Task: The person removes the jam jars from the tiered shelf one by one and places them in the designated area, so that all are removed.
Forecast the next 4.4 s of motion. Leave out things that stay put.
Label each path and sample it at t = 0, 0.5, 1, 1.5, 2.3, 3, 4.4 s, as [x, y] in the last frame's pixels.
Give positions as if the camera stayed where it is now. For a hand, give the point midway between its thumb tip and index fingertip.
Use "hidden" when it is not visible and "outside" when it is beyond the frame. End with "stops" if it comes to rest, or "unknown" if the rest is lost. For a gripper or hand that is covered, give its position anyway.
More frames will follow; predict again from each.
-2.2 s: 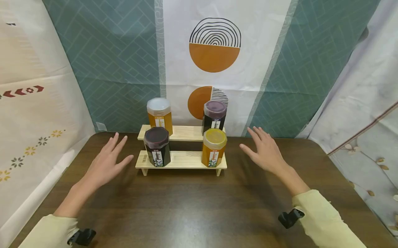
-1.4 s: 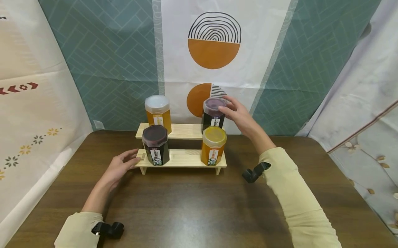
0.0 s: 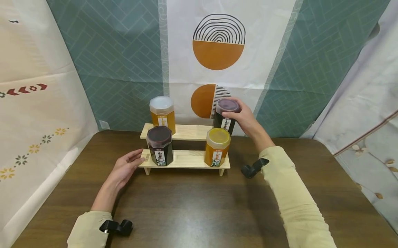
dark jam jar with light purple lid: [225, 116] [246, 118] [249, 134] [244, 145] stops
right hand: [222, 105] [244, 106] [248, 125] [243, 137] [248, 123] [199, 99] [159, 97]

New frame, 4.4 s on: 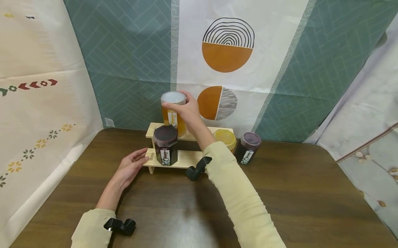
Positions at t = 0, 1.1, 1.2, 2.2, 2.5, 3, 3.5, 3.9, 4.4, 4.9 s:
orange jam jar with white lid: [174, 113] [237, 105] [248, 106] [282, 132] [276, 144] [274, 149] stops
right hand: [167, 97] [234, 86] [245, 89] [282, 119] [277, 133] [274, 141] [277, 135] [271, 126] [237, 133] [220, 137]

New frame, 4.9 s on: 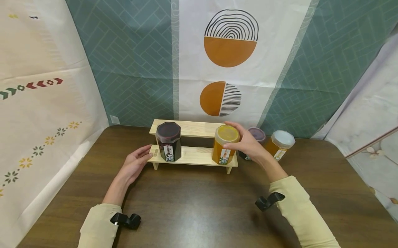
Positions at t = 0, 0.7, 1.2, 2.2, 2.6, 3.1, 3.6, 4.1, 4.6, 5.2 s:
orange jam jar with yellow lid: [225, 145] [226, 145] [237, 148] [257, 164] stops
dark jam jar with dark purple lid: [169, 142] [169, 142] [169, 142] [169, 142] [169, 142] [169, 142] [169, 142] [170, 142] [170, 142] [183, 151]
right hand: [223, 134] [224, 136] [235, 138] [258, 156] [257, 157] [246, 138] [197, 132] [168, 129] [163, 131] [177, 140]

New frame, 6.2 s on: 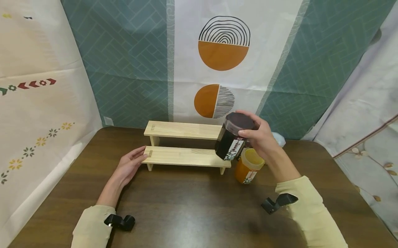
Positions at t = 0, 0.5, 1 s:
dark jam jar with dark purple lid: [234, 136] [274, 135] [287, 150]
right hand: [235, 122] [277, 120] [291, 139]

